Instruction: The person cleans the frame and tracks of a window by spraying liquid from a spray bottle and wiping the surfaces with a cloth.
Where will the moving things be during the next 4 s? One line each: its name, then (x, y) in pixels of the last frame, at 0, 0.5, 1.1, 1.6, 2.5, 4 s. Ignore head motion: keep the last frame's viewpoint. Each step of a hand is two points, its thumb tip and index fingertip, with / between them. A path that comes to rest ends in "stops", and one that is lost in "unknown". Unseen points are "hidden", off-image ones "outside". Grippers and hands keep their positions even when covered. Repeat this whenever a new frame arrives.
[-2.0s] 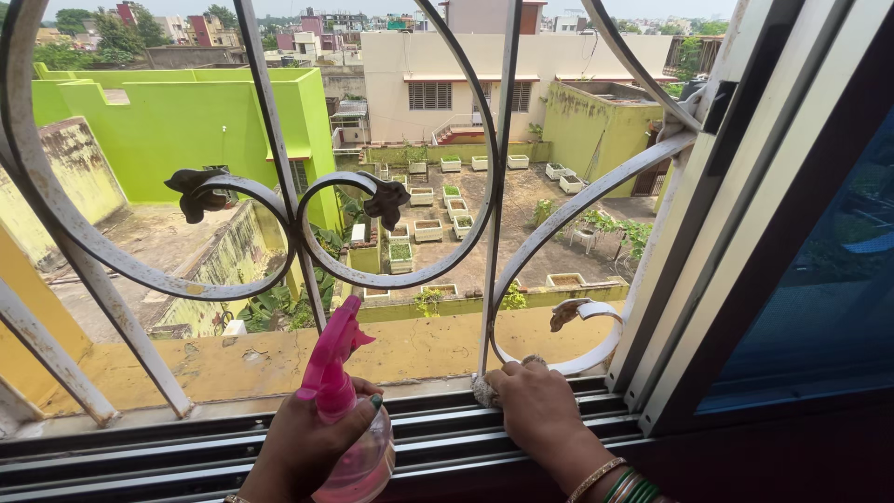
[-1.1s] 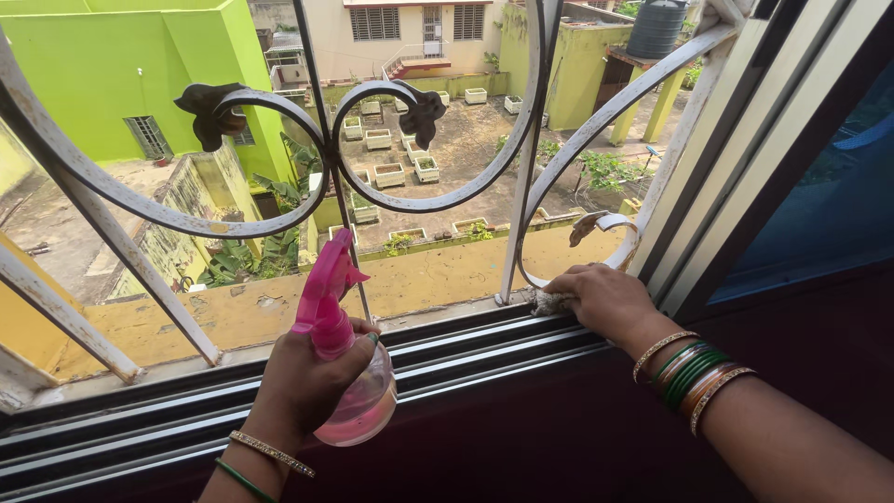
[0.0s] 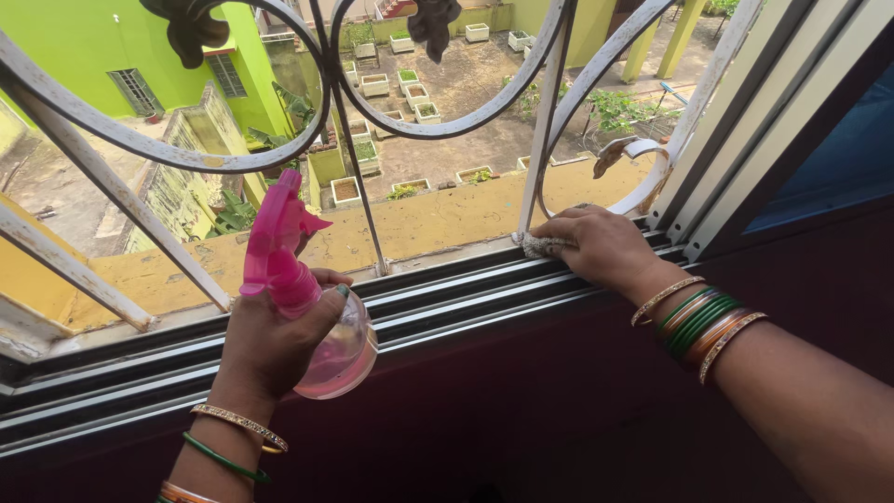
pink spray bottle: (303, 299) (303, 299) (351, 280) (464, 248) (460, 247) (418, 266)
grey cleaning cloth: (543, 247) (532, 252) (525, 249) (516, 251) hidden (517, 255)
left hand: (338, 295)/(330, 266) (342, 300)/(340, 282) (381, 287)/(383, 259) (491, 259)/(492, 212) (486, 252)/(481, 217) (446, 260)/(431, 247)
right hand: (556, 251)/(536, 235) (541, 257)/(525, 240) (535, 253)/(517, 238) (528, 257)/(512, 245) (506, 264)/(487, 253) (524, 261)/(510, 243)

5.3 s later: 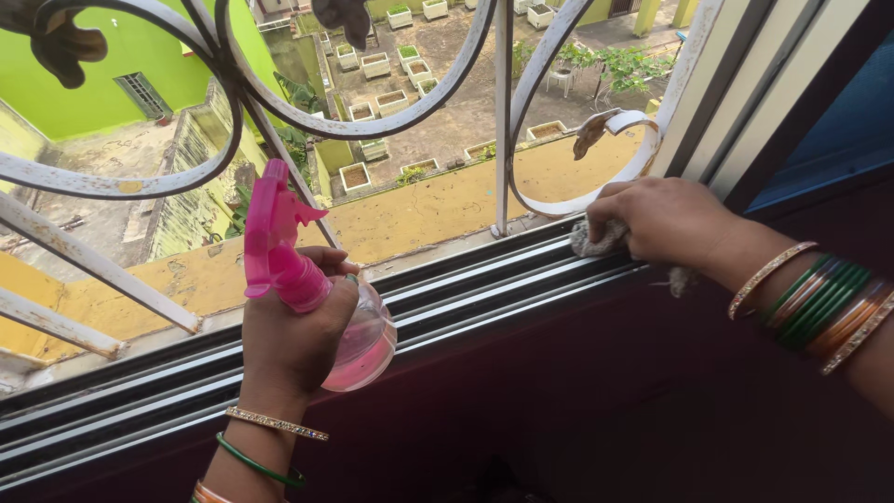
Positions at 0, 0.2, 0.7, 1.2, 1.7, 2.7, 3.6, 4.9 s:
pink spray bottle: (313, 289) (312, 289) (303, 291) (300, 297) (209, 329) (38, 421) (32, 430) (36, 404)
grey cleaning cloth: (598, 240) (587, 243) (586, 251) (399, 306) (389, 301) (268, 346) (459, 254) (253, 325)
left hand: (347, 282)/(341, 266) (346, 283)/(340, 267) (345, 287)/(339, 268) (333, 291)/(326, 273) (243, 325)/(237, 306) (91, 396)/(82, 372) (76, 415)/(68, 390) (81, 389)/(74, 369)
right hand: (633, 238)/(594, 239) (613, 245)/(581, 248) (605, 249)/(563, 246) (415, 315)/(387, 307) (404, 312)/(379, 305) (301, 350)/(256, 351) (465, 255)/(433, 248) (277, 336)/(260, 340)

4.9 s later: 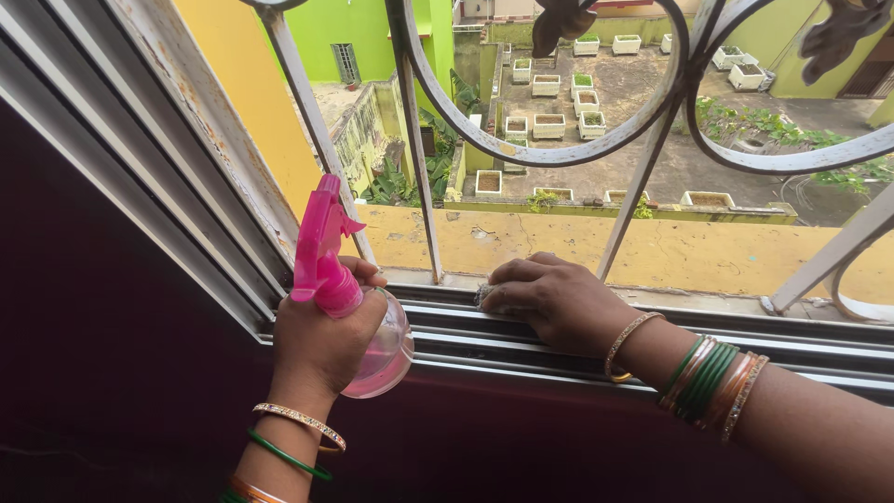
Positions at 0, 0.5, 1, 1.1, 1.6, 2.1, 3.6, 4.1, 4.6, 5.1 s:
pink spray bottle: (345, 296) (302, 336) (292, 373) (269, 371) (265, 388) (262, 379) (272, 376) (307, 384) (394, 388) (546, 392)
grey cleaning cloth: (487, 296) (426, 286) (296, 278) (293, 280) (296, 290) (300, 300) (392, 324) (523, 335) (561, 315) (619, 315)
left hand: (377, 297)/(371, 280) (335, 332)/(331, 309) (327, 357)/(317, 324) (311, 359)/(302, 330) (299, 371)/(290, 351) (289, 364)/(282, 348) (303, 366)/(295, 355) (324, 376)/(314, 359) (419, 382)/(412, 338) (572, 402)/(561, 371)
right hand: (506, 314)/(488, 311) (442, 328)/(412, 312) (326, 313)/(300, 291) (323, 308)/(298, 289) (293, 302)/(273, 294) (311, 311)/(300, 309) (421, 324)/(383, 322) (547, 357)/(509, 339) (582, 336)/(549, 330) (649, 341)/(611, 334)

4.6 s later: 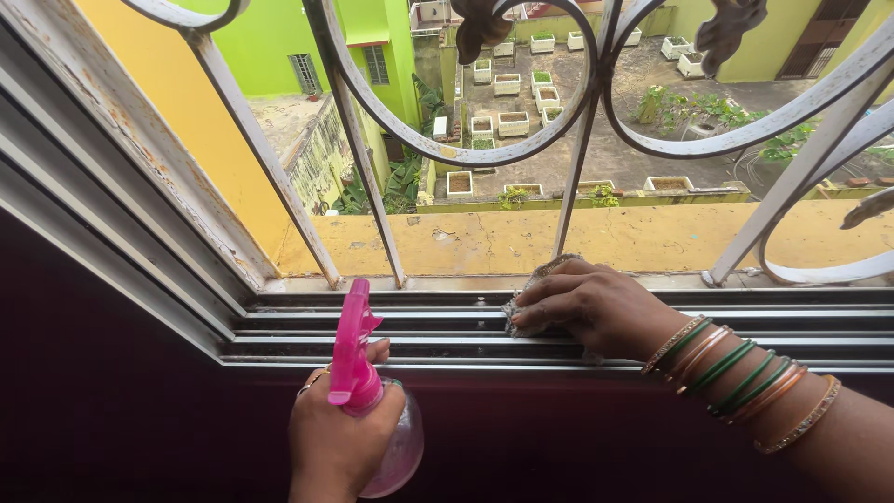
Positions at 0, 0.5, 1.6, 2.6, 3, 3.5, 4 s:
pink spray bottle: (366, 397) (519, 385) (720, 386) (719, 385) (693, 385) (657, 391) (524, 385)
grey cleaning cloth: (528, 307) (584, 302) (795, 320) (868, 342) (868, 344) (749, 350) (634, 334)
left hand: (392, 387)/(382, 344) (544, 393)/(532, 363) (759, 409)/(714, 410) (767, 398)/(744, 375) (733, 397)/(723, 368) (695, 401)/(689, 377) (562, 384)/(541, 344)
right hand: (551, 326)/(517, 324) (614, 326)/(578, 321) (828, 329)/(789, 317) (885, 358)/(857, 342) outside/(855, 346) (779, 373)/(739, 365) (645, 356)/(630, 357)

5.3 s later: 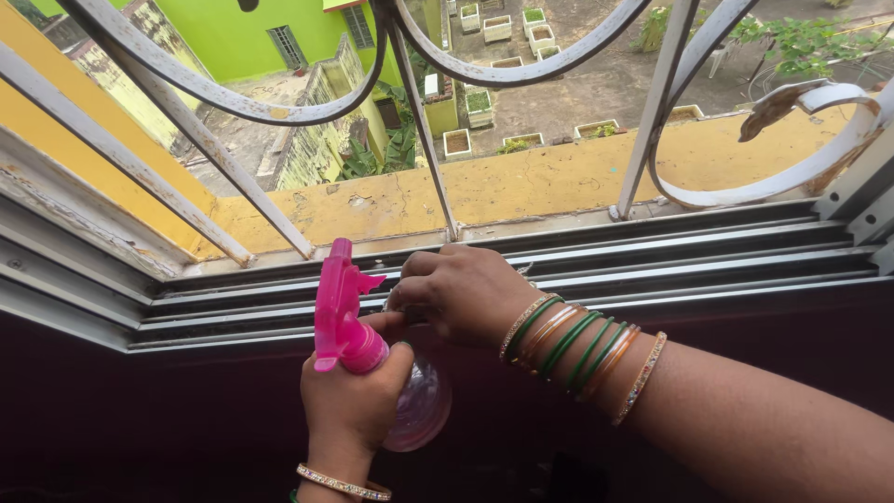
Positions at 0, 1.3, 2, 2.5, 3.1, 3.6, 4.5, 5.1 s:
pink spray bottle: (373, 358) (222, 486) (130, 486) outside outside outside (65, 489) (97, 502)
grey cleaning cloth: (398, 303) (250, 348) (270, 330) (104, 373) (90, 392) (68, 389) (80, 377) (215, 350)
left hand: (403, 346)/(399, 322) (249, 479)/(284, 478) (130, 471)/(182, 457) (84, 487)/(151, 465) (29, 482)/(127, 456) (19, 476)/(85, 499) (47, 444)/(120, 446) (76, 459)/(146, 437)
right hand: (424, 323)/(401, 309) (260, 367)/(250, 357) (160, 389)/(150, 364) (128, 381)/(110, 369) (101, 428)/(97, 413) (75, 404)/(55, 374) (94, 395)/(70, 368) (121, 415)/(129, 410)

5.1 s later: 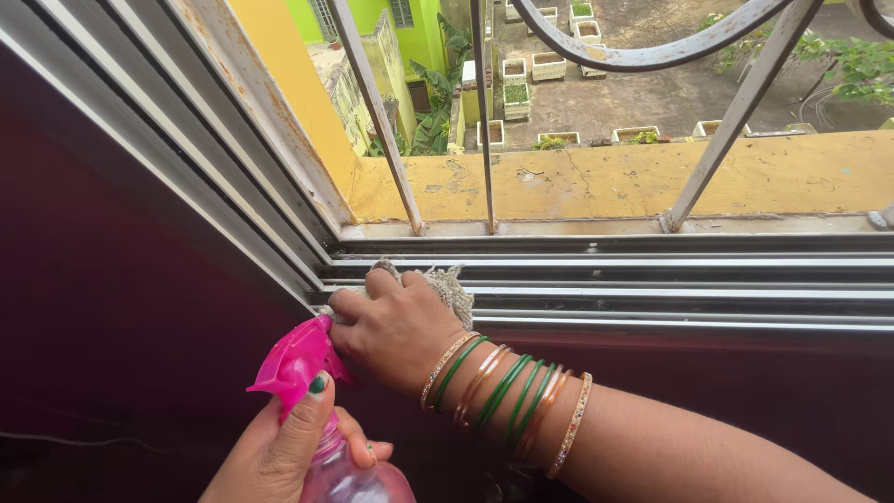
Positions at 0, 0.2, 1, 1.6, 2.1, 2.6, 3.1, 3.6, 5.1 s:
pink spray bottle: (324, 430) (342, 451) (428, 455) (578, 423) (635, 365) (647, 340) (750, 352) (889, 364) outside
grey cleaning cloth: (439, 291) (477, 296) (534, 296) (677, 285) (772, 275) (856, 281) outside outside outside
left hand: (316, 385)/(347, 373) (326, 403)/(370, 399) (430, 409)/(438, 379) (595, 380)/(571, 357) (671, 333)/(606, 284) (690, 352)/(646, 308) (803, 356)/(745, 320) outside/(878, 315) outside
right hand: (353, 346)/(358, 342) (438, 343)/(413, 336) (507, 352)/(482, 343) (641, 340)/(619, 331) (726, 325)/(720, 318) (804, 330)/(797, 321) (890, 338)/(893, 320) outside outside

